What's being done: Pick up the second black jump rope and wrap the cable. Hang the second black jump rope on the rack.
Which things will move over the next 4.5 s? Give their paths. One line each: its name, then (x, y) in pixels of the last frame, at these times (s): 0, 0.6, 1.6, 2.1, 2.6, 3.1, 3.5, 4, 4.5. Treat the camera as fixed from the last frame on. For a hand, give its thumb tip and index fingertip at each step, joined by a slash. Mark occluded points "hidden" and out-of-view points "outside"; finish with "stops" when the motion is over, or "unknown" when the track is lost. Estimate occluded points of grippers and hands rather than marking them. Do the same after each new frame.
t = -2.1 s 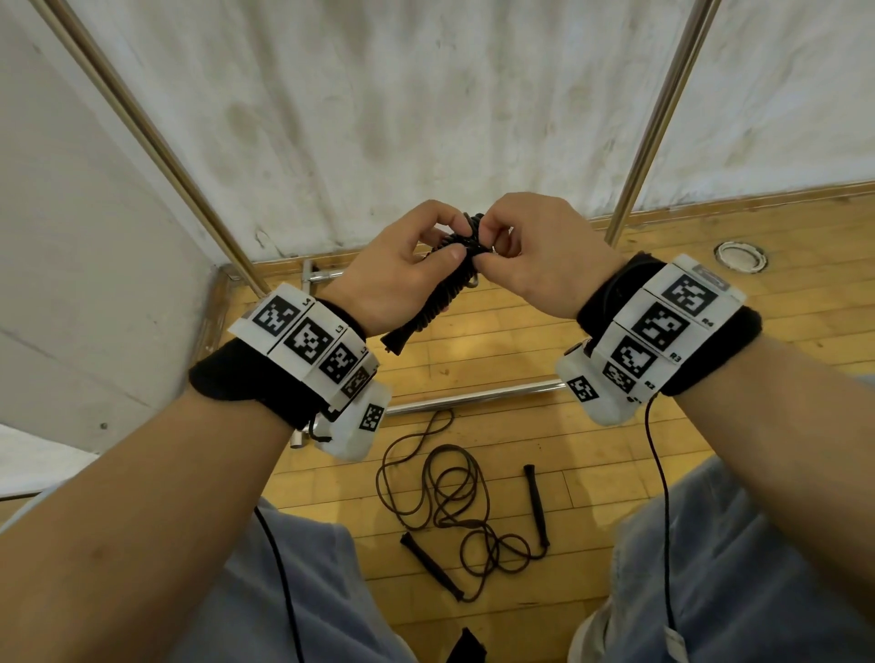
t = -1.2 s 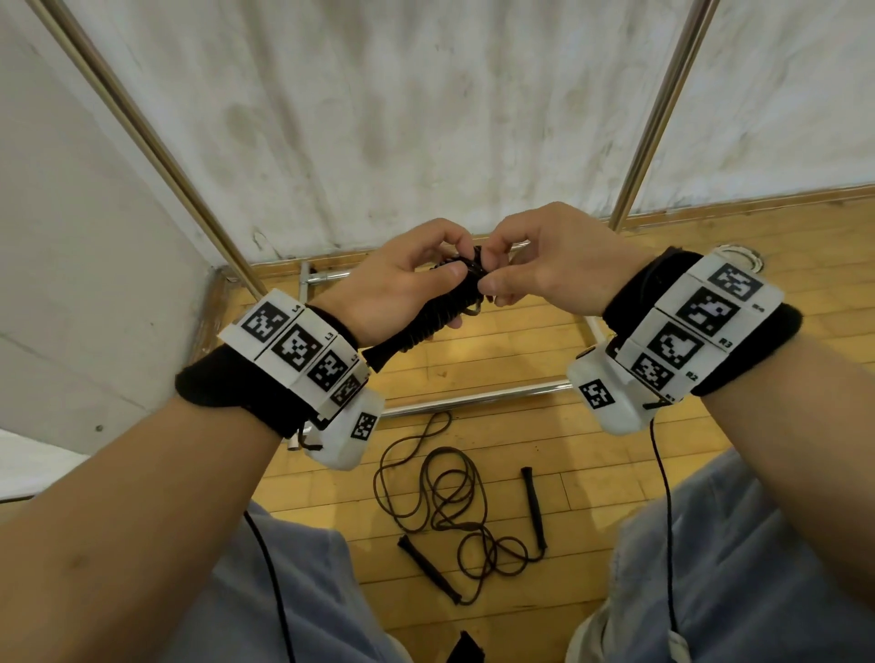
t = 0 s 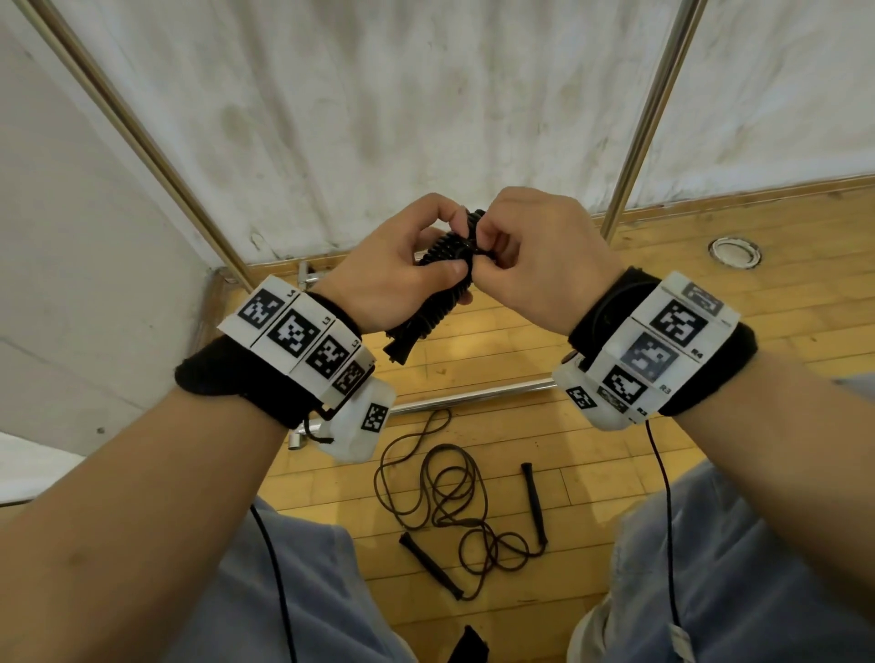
black jump rope, tightly bundled: (440, 290) (446, 288) (466, 274) (452, 227) (447, 214) (438, 211) (434, 225) (461, 252) outside
left hand: (460, 264)/(465, 240) (453, 249)/(463, 233) (465, 213)/(465, 212) (462, 211)/(430, 161) (488, 196)/(455, 194) (467, 190)/(453, 191) (472, 206)/(444, 198) (489, 200)/(472, 168) outside
right hand: (472, 253)/(480, 252) (462, 261)/(477, 251) (481, 224)/(504, 241) (485, 219)/(486, 230) (505, 213)/(496, 223) (508, 200)/(499, 222) (495, 192)/(480, 213) (518, 124)/(503, 147) outside

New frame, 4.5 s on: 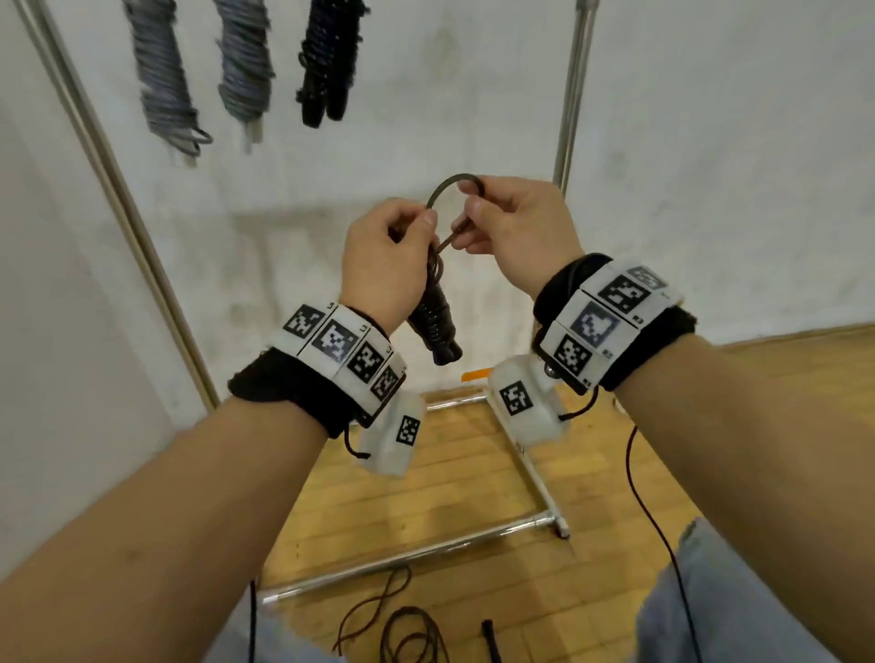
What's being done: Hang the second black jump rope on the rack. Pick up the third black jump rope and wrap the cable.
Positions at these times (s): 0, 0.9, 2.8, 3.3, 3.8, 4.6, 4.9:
black jump rope, tightly bundled: (433, 294) (407, 5) hidden hidden hidden hidden hidden
black jump rope with long cable: (417, 632) (417, 632) (417, 632) (417, 632) (407, 545) (419, 442) (415, 442)
left hand: (429, 210)/(438, 212) outside unknown
right hand: (472, 198)/(453, 192) outside unknown

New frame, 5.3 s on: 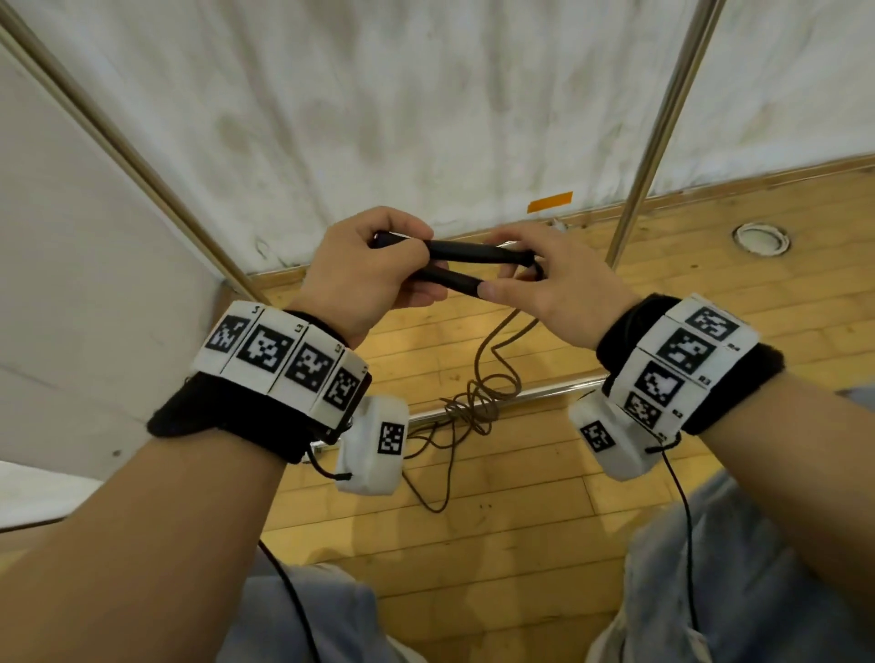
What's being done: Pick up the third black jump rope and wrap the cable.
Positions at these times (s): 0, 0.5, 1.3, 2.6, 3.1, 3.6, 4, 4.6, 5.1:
black jump rope with long cable: (468, 287) (478, 281) (501, 257) (409, 220) (391, 213) (314, 199) (437, 261) (501, 289) (413, 225)
left hand: (418, 250)/(429, 236) (454, 290)/(459, 262) (464, 269)/(475, 269) (402, 182)/(423, 195) (390, 181)/(407, 192) (316, 174)/(320, 179) (443, 246)/(416, 290) (480, 311)/(499, 301) (422, 218)/(411, 218)
right hand: (476, 281)/(478, 238) (487, 233)/(484, 234) (529, 172)/(517, 208) (457, 274)/(456, 318) (422, 314)/(430, 349) (452, 294)/(446, 320) (485, 241)/(490, 265) (507, 213)/(519, 247) (441, 283)/(453, 318)

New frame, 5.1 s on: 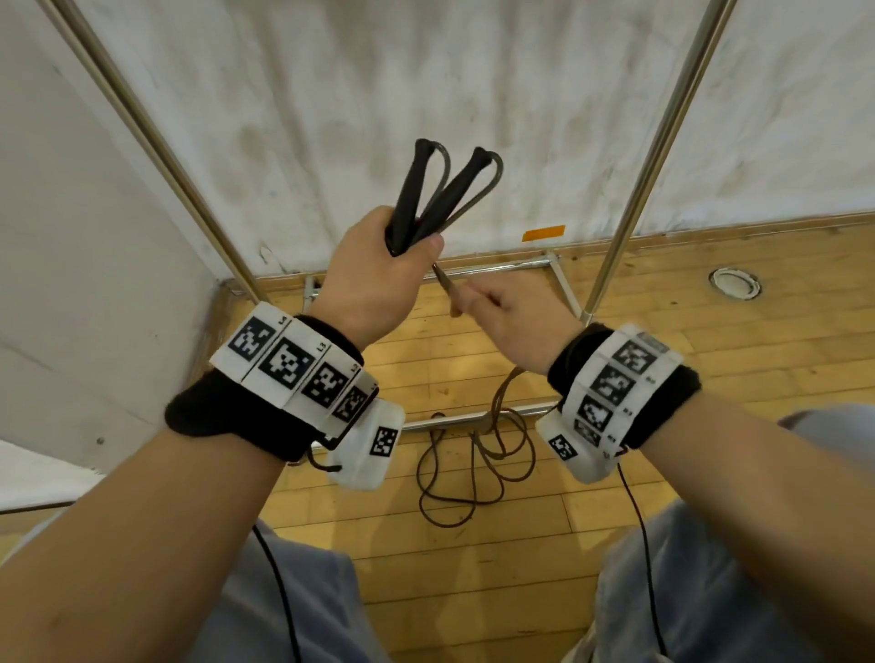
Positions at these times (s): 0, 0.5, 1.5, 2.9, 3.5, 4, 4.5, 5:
black jump rope with long cable: (427, 235) (417, 256) (458, 304) (454, 239) (432, 234) (430, 255) (425, 268) (493, 323)
left hand: (437, 228)/(427, 227) (419, 247)/(397, 247) (446, 303)/(432, 330) (458, 252)/(433, 226) (428, 225)/(403, 226) (427, 251)/(400, 260) (408, 269)/(385, 271) (479, 332)/(463, 323)
right hand: (449, 287)/(457, 320) (420, 314)/(458, 347) (471, 278)/(473, 291) (467, 272)/(454, 300) (463, 277)/(463, 307) (449, 299)/(480, 337) (483, 283)/(502, 312) (491, 255)/(494, 274)

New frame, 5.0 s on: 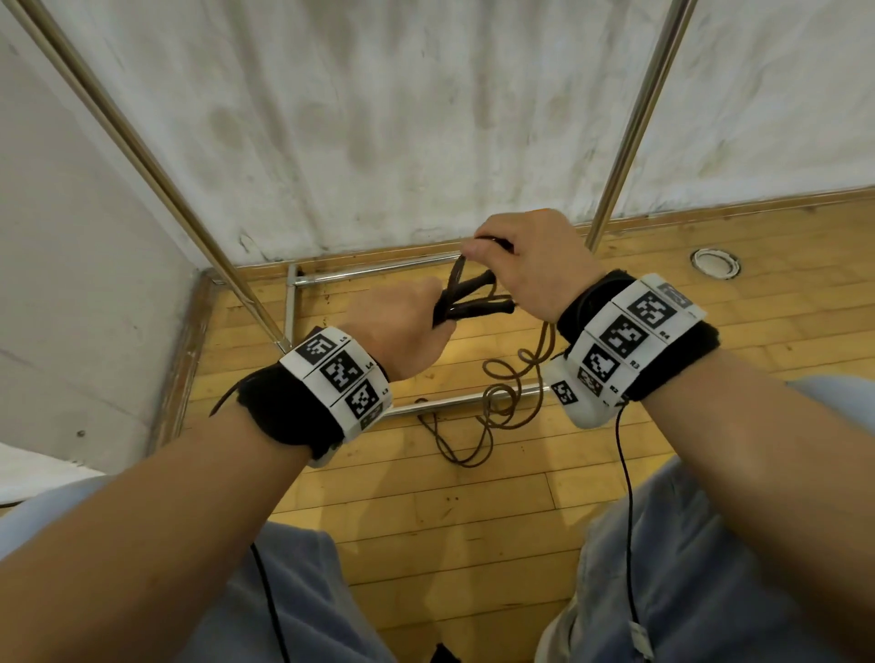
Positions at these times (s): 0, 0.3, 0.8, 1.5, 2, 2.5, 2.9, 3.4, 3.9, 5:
black jump rope with long cable: (468, 303) (479, 309) (446, 234) (473, 212) (393, 207) (415, 249) (466, 302) (483, 305) (444, 233) (398, 192)
left hand: (455, 313)/(439, 305) (463, 318)/(452, 314) (436, 234)/(423, 232) (458, 209)/(462, 237) (392, 212)/(361, 200) (407, 254)/(389, 250) (469, 316)/(436, 307) (481, 313)/(461, 315) (436, 232)/(435, 232) (399, 197)/(376, 189)
right hand: (462, 234)/(467, 254) (476, 237)/(498, 263) (439, 251)/(458, 307) (468, 246)/(464, 258) (430, 261)/(448, 289) (450, 248)/(466, 271) (459, 234)/(495, 272) (469, 234)/(513, 275) (443, 248)/(453, 297) (441, 253)/(455, 294)

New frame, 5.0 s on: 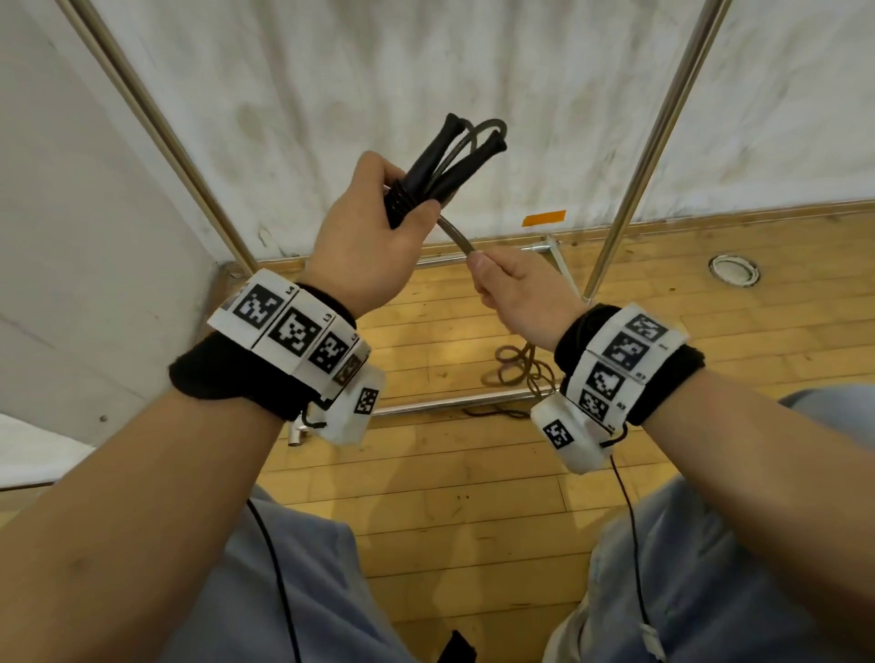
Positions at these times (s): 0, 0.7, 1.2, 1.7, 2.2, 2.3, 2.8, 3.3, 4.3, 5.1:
black jump rope with long cable: (429, 189) (459, 278) (504, 314) (488, 304) (492, 257) (473, 234) (477, 223) (427, 183) (459, 284) (509, 297)
left hand: (431, 194)/(407, 185) (447, 292)/(435, 278) (502, 325)/(476, 321) (475, 315)/(462, 310) (493, 279)/(476, 268) (478, 246)/(461, 239) (481, 224)/(464, 228) (429, 189)/(414, 189) (456, 296)/(444, 278) (509, 311)/(491, 300)
right hand: (468, 250)/(481, 291) (485, 260)/(503, 290) (490, 240)/(519, 270) (500, 248)/(540, 281) (483, 267)/(497, 299) (473, 251)/(487, 303) (483, 287)/(487, 304) (474, 244)/(483, 290) (477, 255)/(481, 294) (493, 232)/(511, 273)

